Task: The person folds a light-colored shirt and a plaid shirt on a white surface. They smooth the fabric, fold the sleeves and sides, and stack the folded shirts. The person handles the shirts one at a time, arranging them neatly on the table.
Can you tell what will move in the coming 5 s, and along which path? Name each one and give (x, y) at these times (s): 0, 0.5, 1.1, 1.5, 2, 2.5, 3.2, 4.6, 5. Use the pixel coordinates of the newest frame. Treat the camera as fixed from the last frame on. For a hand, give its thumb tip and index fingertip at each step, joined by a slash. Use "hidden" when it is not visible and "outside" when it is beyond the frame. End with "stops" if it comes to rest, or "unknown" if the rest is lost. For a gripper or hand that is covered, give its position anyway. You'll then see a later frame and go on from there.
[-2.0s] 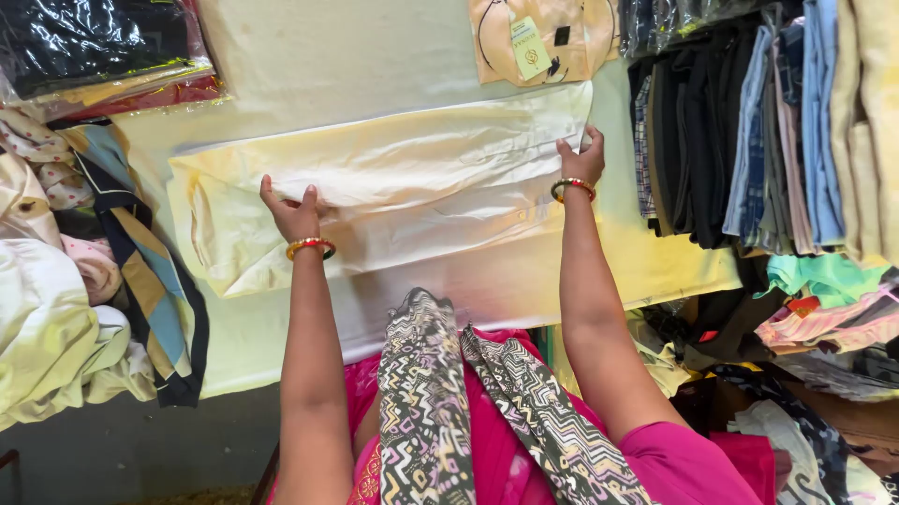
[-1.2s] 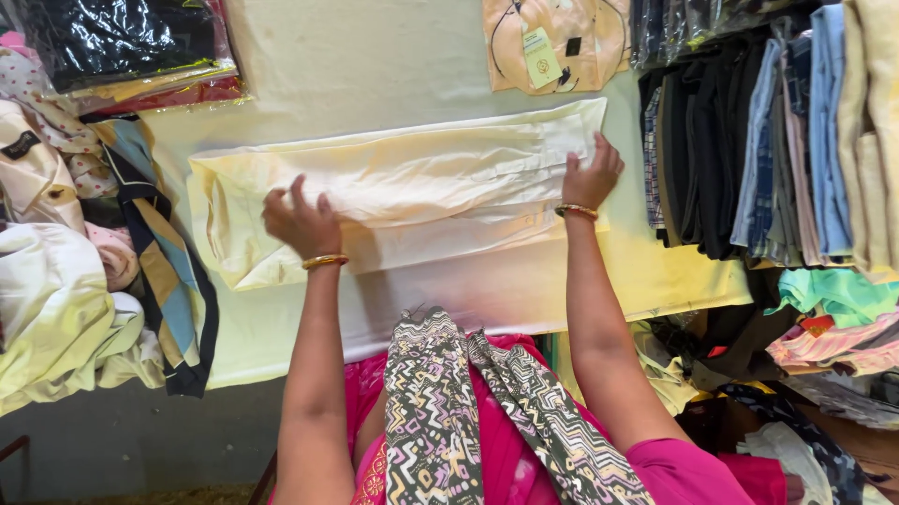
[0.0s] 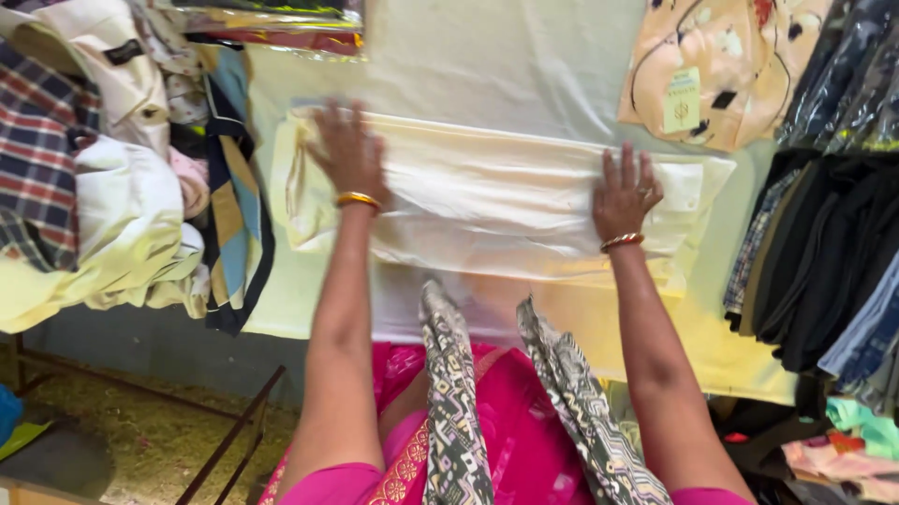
cream button-up shirt: (492, 201) (492, 207) (484, 195) (487, 183) (489, 195) (472, 194) (466, 209) (458, 204) (455, 197)
left hand: (382, 137)/(358, 99) (368, 155)/(346, 115) (378, 139)/(363, 105) (557, 261)/(580, 238) (625, 253)/(634, 223) (598, 204)/(614, 208) (575, 247)/(572, 206) (604, 216)/(594, 181) (593, 204)/(582, 199)
right hand: (598, 186)/(607, 150) (647, 191)/(687, 160) (685, 208)/(730, 191) (677, 249)/(702, 234) (674, 224)/(702, 212) (606, 257)/(619, 218) (611, 231)/(652, 195) (614, 235)/(662, 208) (596, 228)/(638, 198)

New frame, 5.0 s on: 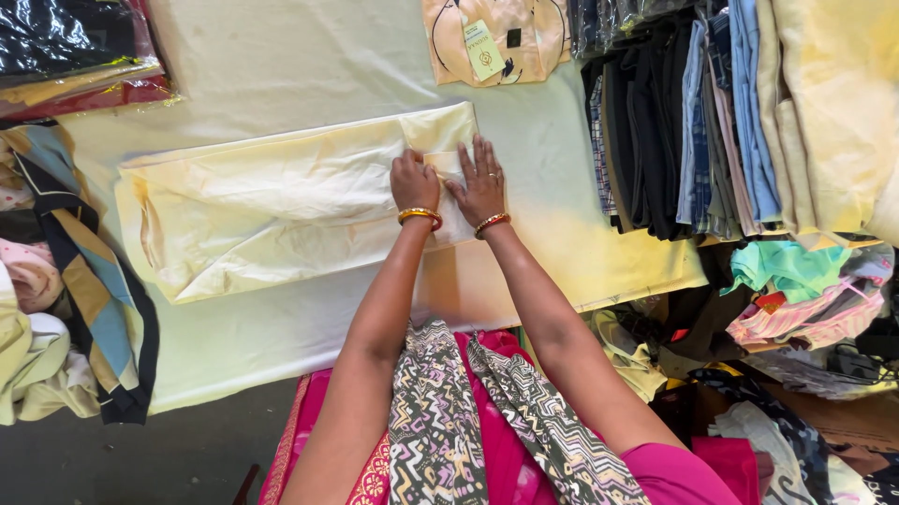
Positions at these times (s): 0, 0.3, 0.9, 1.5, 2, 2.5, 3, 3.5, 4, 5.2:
cream button-up shirt: (305, 202) (304, 203) (307, 205) (306, 205) (306, 206) (307, 211) (303, 211) (263, 234) (289, 222) (267, 246)
left hand: (432, 163)/(421, 162) (432, 169)/(409, 142) (454, 181)/(456, 162) (425, 195)/(417, 158) (449, 191)/(439, 156) (406, 169)/(381, 140) (411, 185)/(412, 171) (339, 211)/(321, 198) (256, 233)/(248, 224) (243, 290)/(224, 280)
right hand: (446, 183)/(462, 141) (446, 181)/(460, 141) (452, 174)/(462, 141) (430, 181)/(434, 149) (438, 192)/(437, 153) (430, 198)/(432, 155) (444, 198)/(452, 167) (372, 236)/(363, 189) (307, 270)/(288, 228) (219, 204)/(202, 181)

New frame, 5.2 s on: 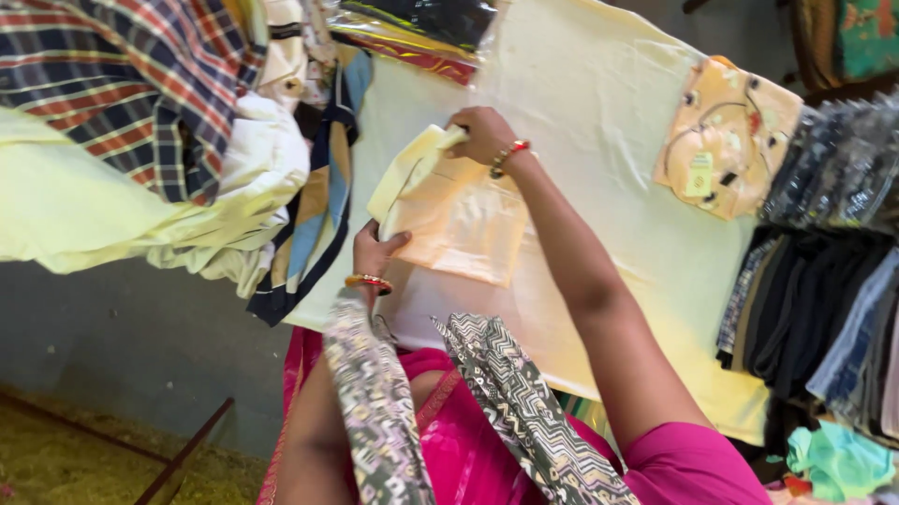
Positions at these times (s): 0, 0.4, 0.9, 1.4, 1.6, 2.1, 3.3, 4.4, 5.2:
cream button-up shirt: (452, 210) (596, 164) (521, 225) (513, 225) (510, 221) (509, 224) (501, 215) stops
left hand: (407, 232)/(387, 213) (513, 187)/(520, 165) (455, 301)/(467, 285) (459, 235)/(447, 212) (454, 224)/(450, 199) (470, 154)/(472, 113) (449, 216)/(438, 206) (449, 207)/(436, 208) (445, 240)/(430, 243)
right hand: (448, 156)/(448, 131) (663, 179)/(696, 159) (568, 322)/(553, 312) (554, 266)/(569, 250) (558, 259)/(572, 245) (574, 176)/(588, 156) (541, 254)/(549, 244) (533, 252)/(552, 231) (534, 261)/(537, 252)

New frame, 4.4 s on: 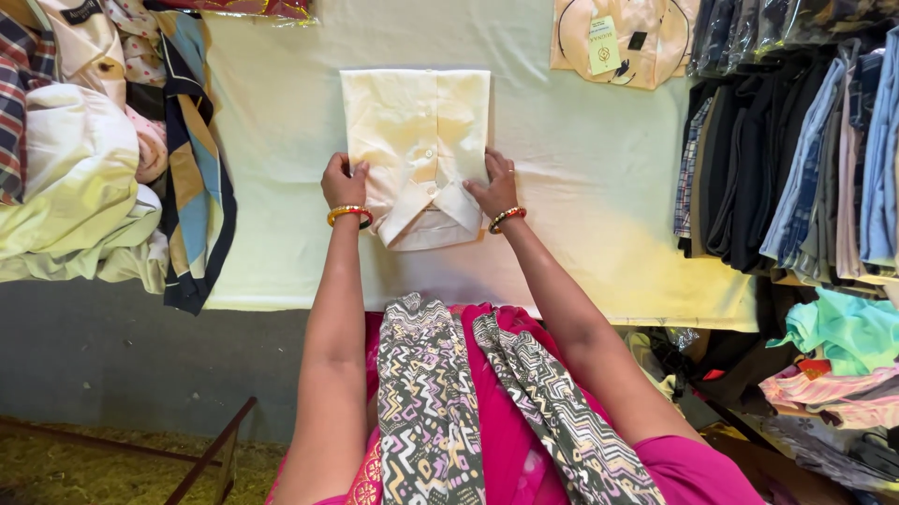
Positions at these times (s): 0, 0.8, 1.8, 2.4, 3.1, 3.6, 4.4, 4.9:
cream button-up shirt: (419, 154) (425, 154) (689, 7) outside outside stops
navy and red plaid shirt: (17, 112) (17, 112) (17, 112) (17, 112) (17, 112) (17, 112) outside outside
left hand: (366, 162)/(353, 167) (377, 197)/(365, 204) (619, 47)/outside (678, 51)/(699, 15) (550, 168)/(568, 117) (417, 247)/(412, 192) outside (277, 46)/outside
right hand: (467, 183)/(479, 154) (473, 192)/(478, 183) (726, 76)/(749, 35) (688, 47)/(721, 13) (583, 162)/(607, 132) (478, 225)/(471, 190) (471, 214)/(473, 166) (485, 178)/(498, 147)

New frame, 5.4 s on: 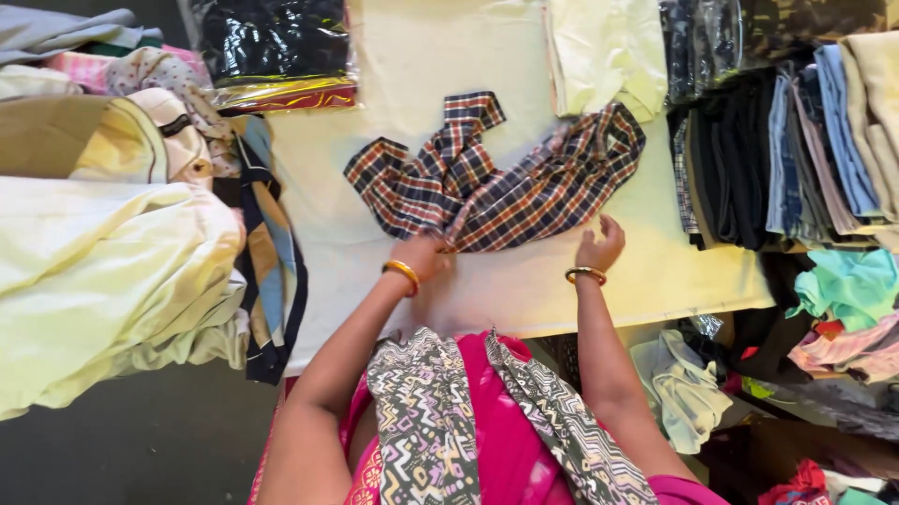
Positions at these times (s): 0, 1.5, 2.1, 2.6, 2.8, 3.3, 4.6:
navy and red plaid shirt: (499, 182) (447, 207) (493, 158) (719, 80) (489, 127) (490, 131) (481, 123)
left hand: (447, 264)/(446, 248) (414, 205)/(401, 193) (413, 103)/(407, 102) outside outside (357, 229)/(355, 207) (362, 209)/(365, 200)
right hand: (591, 229)/(605, 217) (521, 170)/(546, 136) (639, 131)/(652, 132) (776, 243)/(786, 225) (498, 309)/(483, 276) (552, 251)/(548, 219) (611, 215)/(611, 208)

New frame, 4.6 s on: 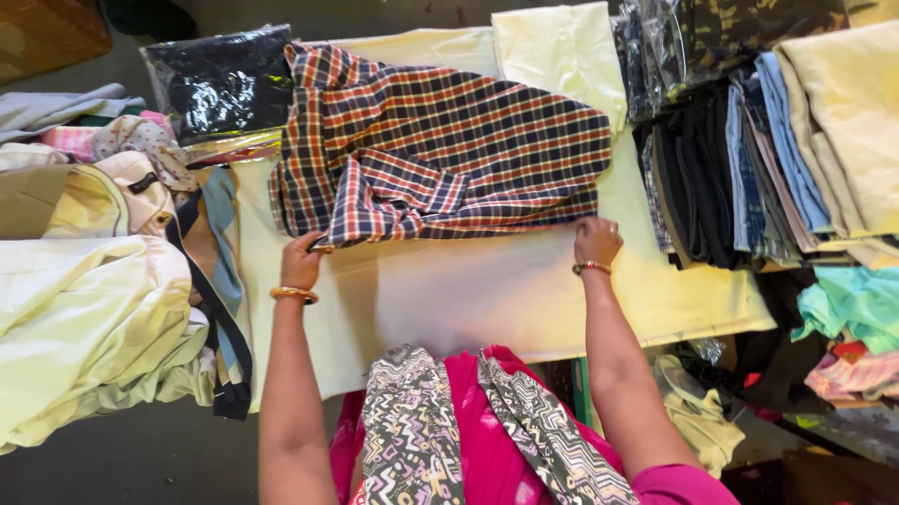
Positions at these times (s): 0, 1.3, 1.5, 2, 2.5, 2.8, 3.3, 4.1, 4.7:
navy and red plaid shirt: (435, 151) (425, 162) (425, 167) (430, 194) (413, 187) (404, 191) (389, 199) (422, 197) (412, 200)
left hand: (326, 243)/(329, 235) (327, 200)/(296, 176) (322, 245)/(302, 234) (307, 281)/(305, 277) (334, 277)/(335, 265) (352, 286)/(349, 278) (350, 286)/(349, 277) (314, 292)/(294, 280) (291, 289)/(281, 275)
right hand: (582, 227)/(581, 221) (573, 222)/(593, 195) (574, 234)/(584, 220) (604, 213)/(608, 210) (532, 200)/(532, 191) (413, 222)/(412, 209) (411, 113)/(402, 105) (593, 241)/(602, 233) (590, 233)/(603, 223)

